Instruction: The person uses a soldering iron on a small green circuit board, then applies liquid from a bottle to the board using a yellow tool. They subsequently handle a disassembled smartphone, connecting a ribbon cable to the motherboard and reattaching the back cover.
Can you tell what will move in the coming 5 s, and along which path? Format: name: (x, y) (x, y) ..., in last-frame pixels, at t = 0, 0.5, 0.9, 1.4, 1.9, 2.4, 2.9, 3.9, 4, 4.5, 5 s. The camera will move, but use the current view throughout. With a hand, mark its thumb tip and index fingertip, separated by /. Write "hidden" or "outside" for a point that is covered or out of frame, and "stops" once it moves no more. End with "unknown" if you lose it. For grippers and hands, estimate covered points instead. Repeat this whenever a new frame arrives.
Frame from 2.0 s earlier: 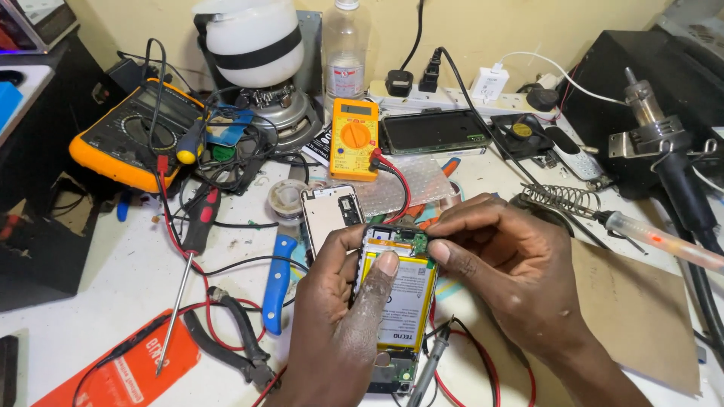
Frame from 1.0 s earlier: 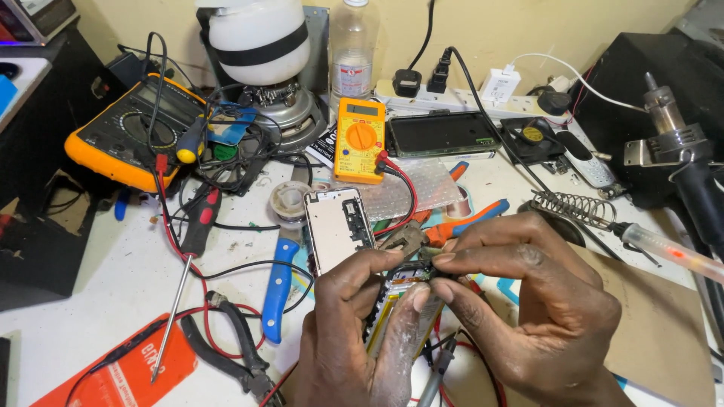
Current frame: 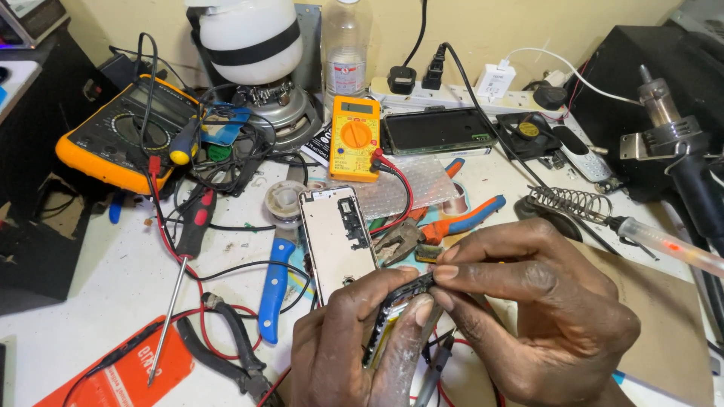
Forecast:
opened smartphone with yellow-edged battery: (394, 317) (413, 330) (415, 335) (415, 336) (418, 335) (398, 321) (399, 322) (419, 314) (419, 314) (419, 311) (412, 315)
left hand: (422, 303)/(406, 275) (404, 282)/(385, 249) (407, 285)/(397, 252) (413, 283)/(405, 250) (430, 289)/(429, 250) (422, 300)/(418, 265) (426, 305)/(425, 280) (430, 302)/(426, 286) (429, 302)/(428, 285) (434, 302)/(429, 282) (428, 304)/(427, 287)
right hand: (436, 284)/(449, 270) (474, 268)/(458, 239) (456, 272)/(451, 248) (447, 267)/(452, 247) (456, 260)/(461, 238) (454, 276)/(461, 254) (451, 281)/(464, 258) (445, 294)/(454, 263) stops

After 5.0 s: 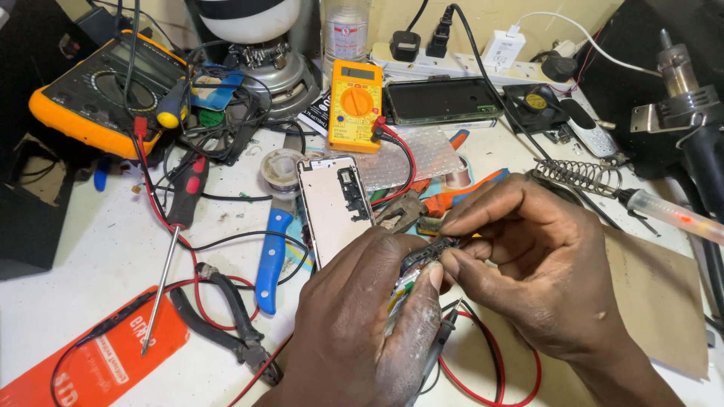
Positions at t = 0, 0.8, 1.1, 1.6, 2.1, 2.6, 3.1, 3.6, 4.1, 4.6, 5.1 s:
opened smartphone with yellow-edged battery: (412, 283) (411, 291) (402, 269) (405, 270) (412, 302) (424, 302) (412, 300) (409, 302) (417, 230) (351, 202) (357, 209)
left hand: (431, 269)/(430, 252) (424, 260)/(415, 246) (415, 261)/(418, 238) (419, 271)/(417, 237) (411, 249)/(410, 233) (431, 271)/(436, 226) (414, 241)/(415, 232) (410, 243)/(411, 234) (415, 251)/(410, 231) (345, 205)/(349, 180) (354, 209)/(359, 183)
right hand: (444, 257)/(458, 232) (461, 252)/(450, 227) (451, 259)/(449, 227) (444, 262)/(452, 231) (440, 251)/(441, 222) (452, 253)/(461, 226) (476, 246)/(445, 214) (464, 249)/(444, 216) (507, 185)/(490, 152) (413, 276)/(412, 279) (438, 231)/(425, 203)

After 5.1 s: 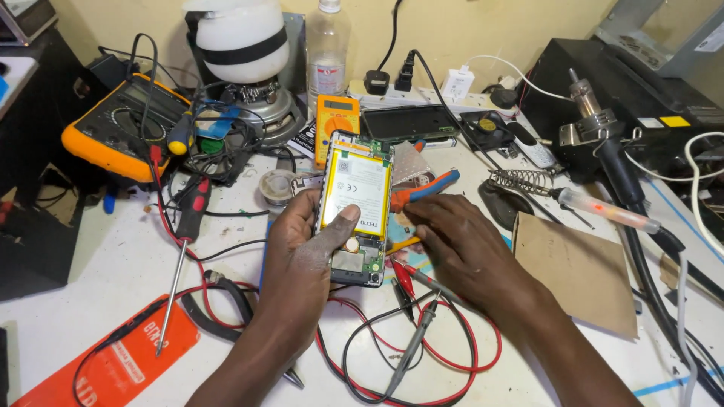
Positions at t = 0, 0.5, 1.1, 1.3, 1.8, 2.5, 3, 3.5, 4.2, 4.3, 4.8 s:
opened smartphone with yellow-edged battery: (356, 208) (364, 210) (377, 220) (408, 233) (438, 247) (427, 250) (408, 237) (423, 237) (409, 222) stops
soldering iron with clear handle: (586, 203) (586, 203) (586, 203) (586, 203) (682, 234) (572, 113) (553, 153) (563, 172) (561, 169) (560, 169) (571, 183)
left hand: (356, 206)/(356, 189) (362, 209)/(366, 200) (375, 224)/(366, 187) (391, 236)/(406, 197) (433, 254)/(433, 214) (414, 277)/(408, 245) (366, 258)/(396, 217) (417, 263)/(419, 247) (409, 264)/(443, 251) (410, 262)/(439, 251) (414, 261)/(439, 254)
right hand: (419, 229)/(407, 208) (434, 258)/(421, 227) (456, 276)/(434, 268) (601, 246)/(602, 249) outside/(704, 219) (626, 88)/(566, 102) (573, 135)/(558, 143) (583, 151)/(572, 159) (579, 146)/(571, 156) (579, 146)/(573, 156) (592, 160)/(577, 171)

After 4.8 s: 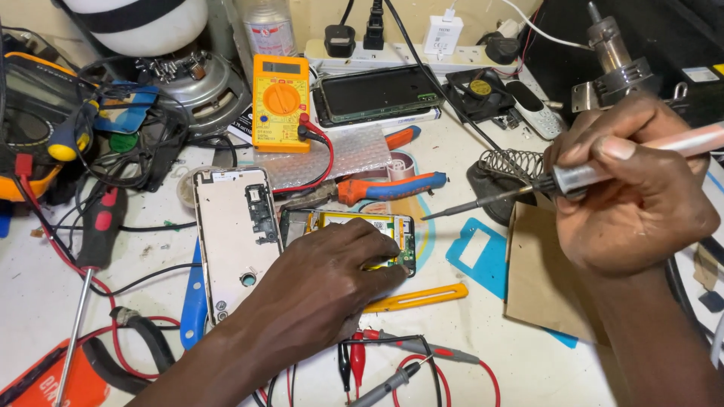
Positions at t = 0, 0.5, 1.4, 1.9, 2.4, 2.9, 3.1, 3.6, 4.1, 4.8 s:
soldering iron with clear handle: (583, 175) (554, 207) (525, 221) (519, 223) (520, 240) (526, 234) (523, 234) (520, 236) (529, 228) (564, 209)
left hand: (370, 285)/(402, 275) (356, 293)/(401, 272) (367, 289)/(400, 274) (366, 284)/(396, 274) (371, 286)/(396, 276) (366, 290)/(395, 275) (368, 287)/(395, 277) (371, 287)/(396, 275) (378, 281)/(394, 274) (369, 276)/(395, 273)
right hand: (618, 149)/(593, 162) (579, 189)/(556, 193) (536, 205)/(527, 215) (530, 209)/(520, 215) (531, 239)/(502, 231) (547, 230)/(518, 222) (543, 231)/(513, 222) (535, 230)/(510, 222) (548, 225)/(524, 220) (590, 198)/(554, 191)

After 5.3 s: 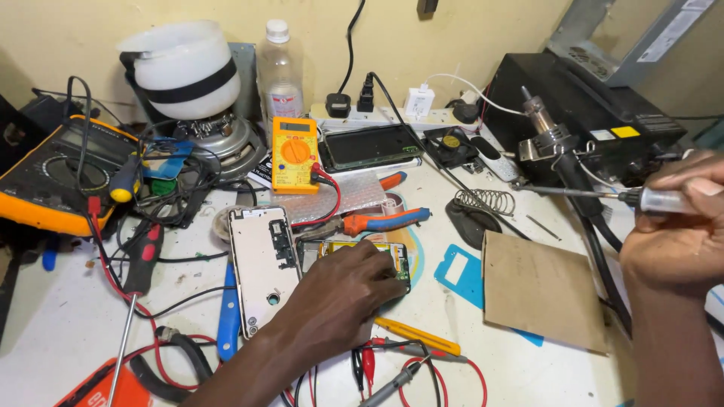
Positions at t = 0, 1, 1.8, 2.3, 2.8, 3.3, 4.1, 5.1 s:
opened smartphone with yellow-edged battery: (373, 258) (354, 287) (351, 280) (376, 275) (359, 285) (350, 283) stops
soldering iron with clear handle: (656, 200) (533, 209) stops
pale pink phone back cover: (265, 269) (265, 269) (265, 269) (267, 268) (268, 266) (291, 281) (322, 253) (325, 265)
small black phone speaker module: (282, 243) (282, 243) (282, 243) (282, 243) (283, 243) (319, 264) (364, 249) (359, 260)
left hand: (371, 300)/(390, 300) (331, 286)/(351, 249) (261, 239)/(264, 217) (234, 228)/(218, 217) (239, 243)/(231, 215) (275, 246)/(285, 215) (296, 279)/(308, 244) (294, 278)/(302, 245)
right hand: (695, 189)/(672, 194) (386, 307)/(375, 244) (364, 297)/(360, 259) (378, 263)/(365, 241) (364, 262)/(373, 265) (339, 267)/(331, 249) (371, 223)/(374, 211) (364, 257)/(366, 243)

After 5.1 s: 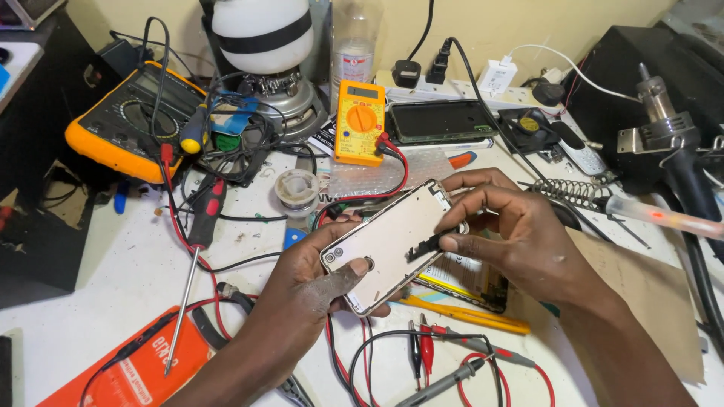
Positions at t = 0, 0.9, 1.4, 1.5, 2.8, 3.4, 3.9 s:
pale pink phone back cover: (390, 246) (385, 239) (381, 234) (380, 232) (382, 217) (386, 236) (390, 232)
small black phone speaker module: (427, 246) (420, 235) (412, 247) (409, 246) (396, 232) (466, 200) (503, 226)
left hand: (369, 259)/(373, 223) (384, 268)/(396, 253) (383, 259)/(388, 265) (380, 256)/(385, 261) (368, 248)/(374, 257) (374, 254)/(388, 258) (370, 258)/(389, 237)
right hand: (443, 245)/(447, 229) (445, 240)/(438, 224) (450, 239)/(423, 230) (457, 250)/(425, 227) (467, 214)/(455, 212) (505, 205)/(502, 205) (496, 191)/(478, 196)

